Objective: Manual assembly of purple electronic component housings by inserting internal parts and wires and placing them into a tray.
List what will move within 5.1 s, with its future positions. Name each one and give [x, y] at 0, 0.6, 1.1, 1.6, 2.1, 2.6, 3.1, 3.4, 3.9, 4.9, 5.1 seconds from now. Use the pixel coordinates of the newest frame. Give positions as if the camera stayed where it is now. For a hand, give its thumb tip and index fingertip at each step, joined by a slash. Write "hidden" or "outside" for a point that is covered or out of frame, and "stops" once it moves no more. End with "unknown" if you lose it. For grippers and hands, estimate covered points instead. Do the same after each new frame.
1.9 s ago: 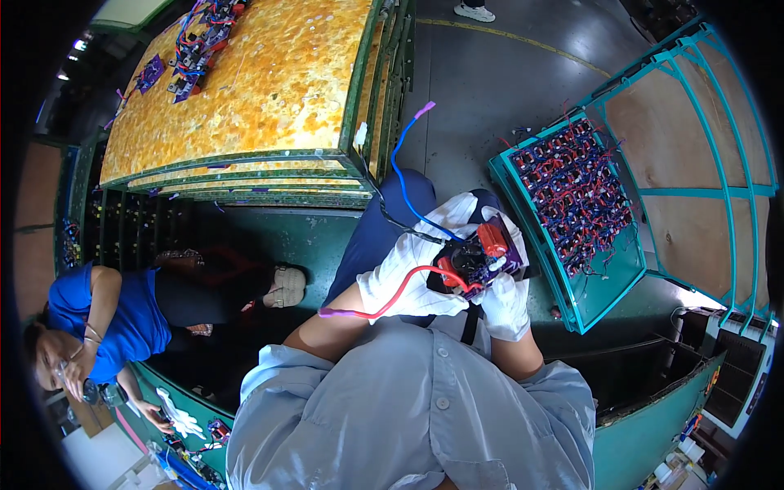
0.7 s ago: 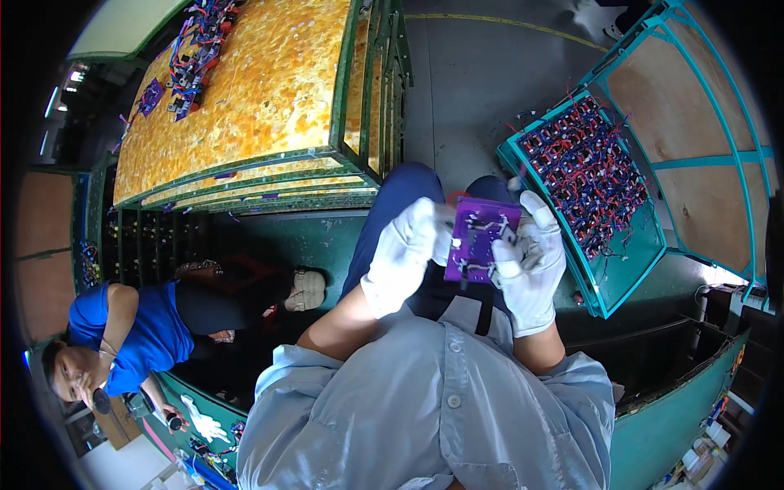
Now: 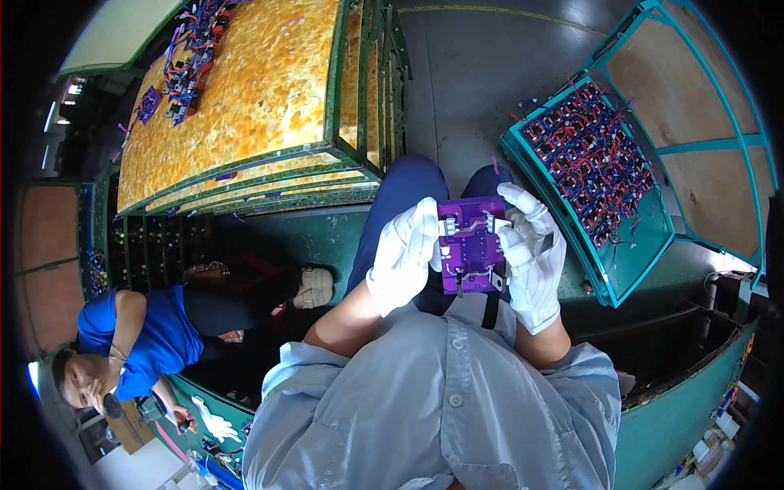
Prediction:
purple circuit board with wires: [472, 245] [441, 206] [448, 196] [443, 199] [460, 204] [463, 208] [486, 198] [514, 194] [521, 167] [517, 217] [551, 225]
left hand: [427, 229]/[433, 204] [425, 205]/[423, 177] [429, 202]/[447, 189] [458, 222]/[451, 181] [428, 228]/[434, 190] [409, 214]/[414, 190] [419, 207]/[446, 185] [464, 219]/[464, 184] [468, 190]/[467, 154] [445, 195]/[457, 182] [497, 216]/[506, 208]
right hand: [495, 229]/[505, 188] [469, 238]/[469, 195] [460, 238]/[478, 185] [486, 228]/[485, 190] [514, 223]/[491, 202] [525, 224]/[491, 208] [530, 216]/[494, 208] [519, 232]/[508, 208] [577, 198]/[556, 186] [535, 211]/[536, 179] [556, 225]/[555, 202]

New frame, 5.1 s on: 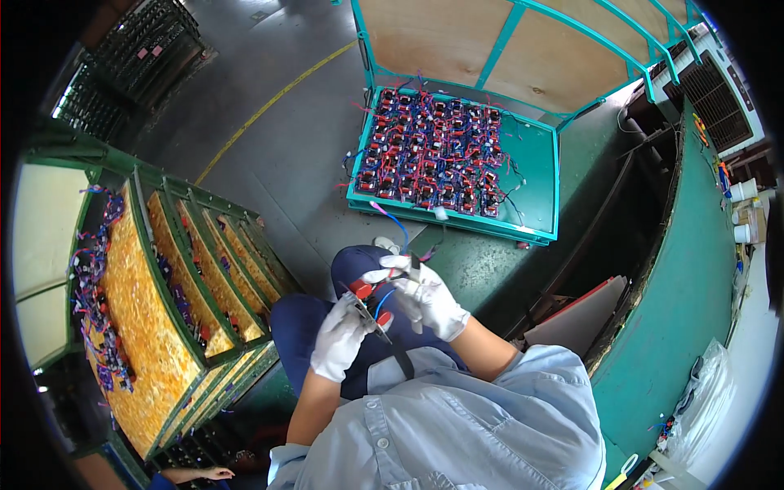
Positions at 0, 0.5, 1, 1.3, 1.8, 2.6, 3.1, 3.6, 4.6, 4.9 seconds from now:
purple circuit board with wires: [368, 309] [536, 221] [525, 198] stops
purple circuit board with wires: [126, 376] [126, 376] [126, 376] [126, 376] [138, 356] [310, 345] [305, 341] [310, 369] [297, 370] [281, 356]
left hand: [352, 311]/[359, 295] [302, 328]/[292, 311] [270, 343]/[274, 329] [108, 362]/[105, 362] [129, 349]/[132, 348] [286, 351]/[289, 333] [233, 366]/[237, 331] [308, 376]/[293, 355] [294, 374]/[288, 354] [264, 349]/[265, 335]
right hand: [398, 281]/[385, 261] [534, 213]/[532, 209] [505, 226]/[501, 228] [460, 238]/[459, 236] [402, 251]/[401, 249] [339, 293]/[307, 334] [337, 290]/[289, 334] [337, 405]/[306, 306] [314, 377]/[286, 320] [319, 375]/[282, 310]

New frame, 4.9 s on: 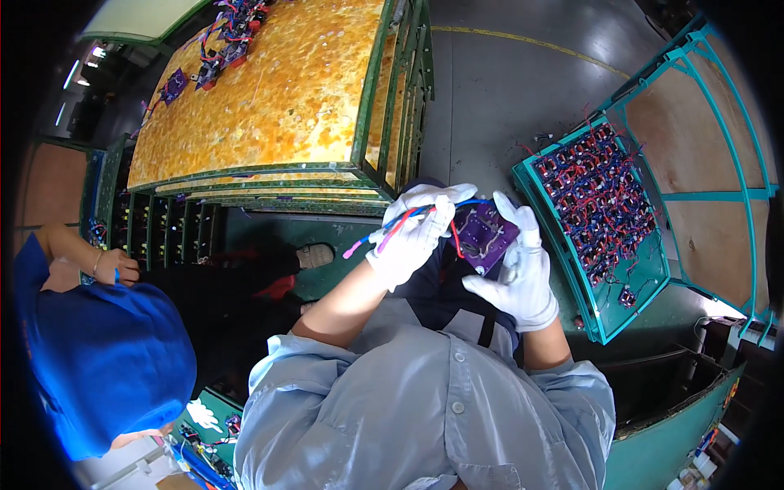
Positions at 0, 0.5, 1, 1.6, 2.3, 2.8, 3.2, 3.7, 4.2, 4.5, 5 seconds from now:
purple circuit board with wires: [483, 235] [499, 266] [444, 270] [467, 295] [500, 265] [481, 288] [468, 259] [491, 262] [506, 269] [511, 258] [510, 255]
left hand: [455, 211]/[466, 201] [478, 264]/[498, 247] [454, 221]/[456, 240] [463, 281]/[444, 265] [486, 250]/[499, 224] [476, 260]/[497, 244] [466, 228]/[478, 206] [464, 230]/[472, 198] [492, 243]/[502, 250] [506, 266]/[512, 261] [508, 251]/[501, 239]
right hand: [471, 278]/[518, 202] [529, 264]/[480, 242] [481, 308]/[495, 240] [495, 279]/[497, 283] [559, 237]/[549, 238] [507, 238]/[512, 233] [506, 269]/[521, 227] [503, 258]/[500, 216] [543, 243]/[497, 220] [541, 244]/[509, 223] [539, 239]/[506, 220]

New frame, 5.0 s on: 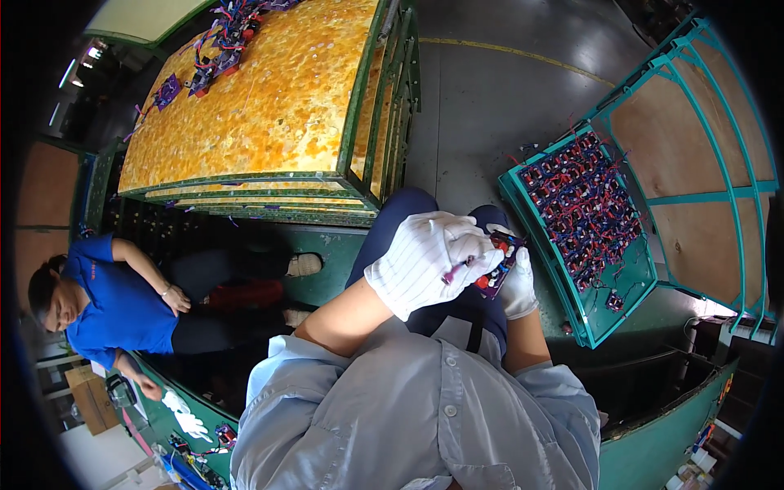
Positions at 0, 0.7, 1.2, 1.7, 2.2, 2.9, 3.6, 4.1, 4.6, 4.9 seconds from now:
purple circuit board with wires: [495, 262] [468, 251] [475, 260] [478, 277] [471, 258] [490, 248] [482, 242] [477, 240] [474, 243] [452, 273]
left hand: [491, 256]/[485, 245] [446, 249]/[452, 222] [472, 272]/[472, 246] [438, 259]/[449, 233] [436, 240]/[448, 218] [461, 269]/[462, 230] [437, 250]/[445, 222] [427, 248]/[439, 222] [432, 248]/[439, 222] [431, 256]/[443, 240]
right hand: [523, 246]/[491, 228] [506, 253]/[498, 226] [470, 277]/[506, 237] [512, 257]/[518, 222] [485, 292]/[492, 239] [505, 295]/[505, 240] [517, 266]/[499, 229] [528, 257]/[502, 224] [523, 257]/[499, 229] [503, 263]/[483, 230]

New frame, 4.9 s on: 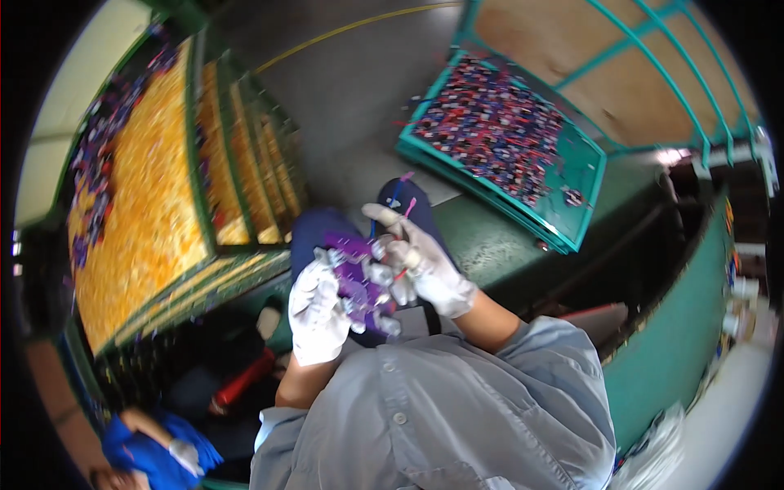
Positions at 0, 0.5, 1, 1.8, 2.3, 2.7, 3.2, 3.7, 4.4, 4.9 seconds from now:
purple circuit board with wires: [358, 282] [343, 287] [392, 275] [383, 282] [429, 270] [393, 212] [366, 199] [368, 210] [380, 198] [377, 202]
left hand: [326, 278]/[334, 254] [378, 291]/[369, 264] [407, 296]/[414, 273] [401, 308]/[407, 282] [393, 246]/[427, 247] [367, 203]/[396, 198] [345, 192]/[361, 183] [344, 198]/[360, 199] [362, 186]/[376, 186] [359, 187]/[369, 191]
right hand: [400, 246]/[376, 218] [375, 309]/[376, 249] [409, 308]/[418, 262] [400, 312]/[409, 273] [431, 301]/[447, 275] [487, 266]/[492, 241] [510, 218]/[510, 221] [499, 208]/[508, 210] [497, 204]/[502, 197] [495, 206]/[501, 202]

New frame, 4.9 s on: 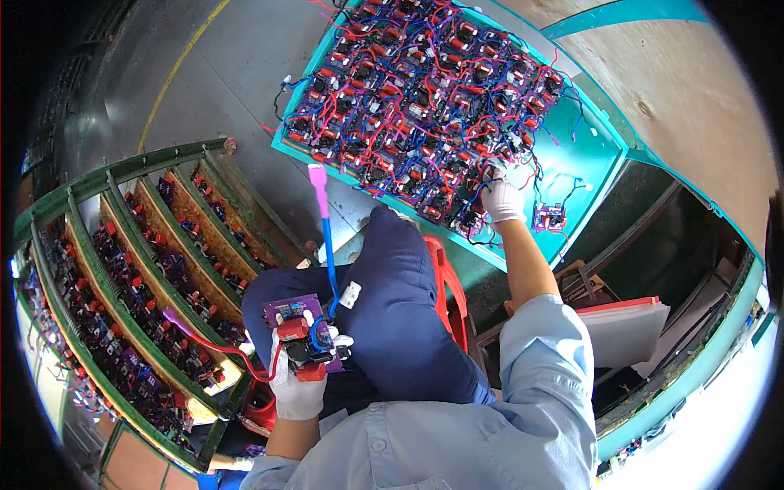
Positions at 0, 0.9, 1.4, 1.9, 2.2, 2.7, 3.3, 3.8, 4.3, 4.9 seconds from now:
purple circuit board with wires: [304, 337] [287, 327] [297, 327] [441, 399] [445, 426] [502, 415] [563, 146] [552, 126] [562, 108] [574, 115]
left hand: [271, 345]/[291, 312] [272, 332]/[277, 313] [258, 325]/[281, 294] [415, 384]/[420, 352] [414, 401]/[426, 385] [468, 395]/[480, 363] [516, 336]/[519, 289] [540, 379]/[556, 329] [530, 380]/[546, 347] [542, 382]/[560, 352]
right hand: [487, 186]/[494, 175] [508, 149]/[523, 147] [524, 201]/[530, 191] [453, 391]/[476, 353] [439, 420]/[451, 396] [473, 404]/[496, 376] [557, 141]/[560, 147] [549, 132]/[558, 134] [554, 111]/[567, 120] [593, 223]/[592, 225]

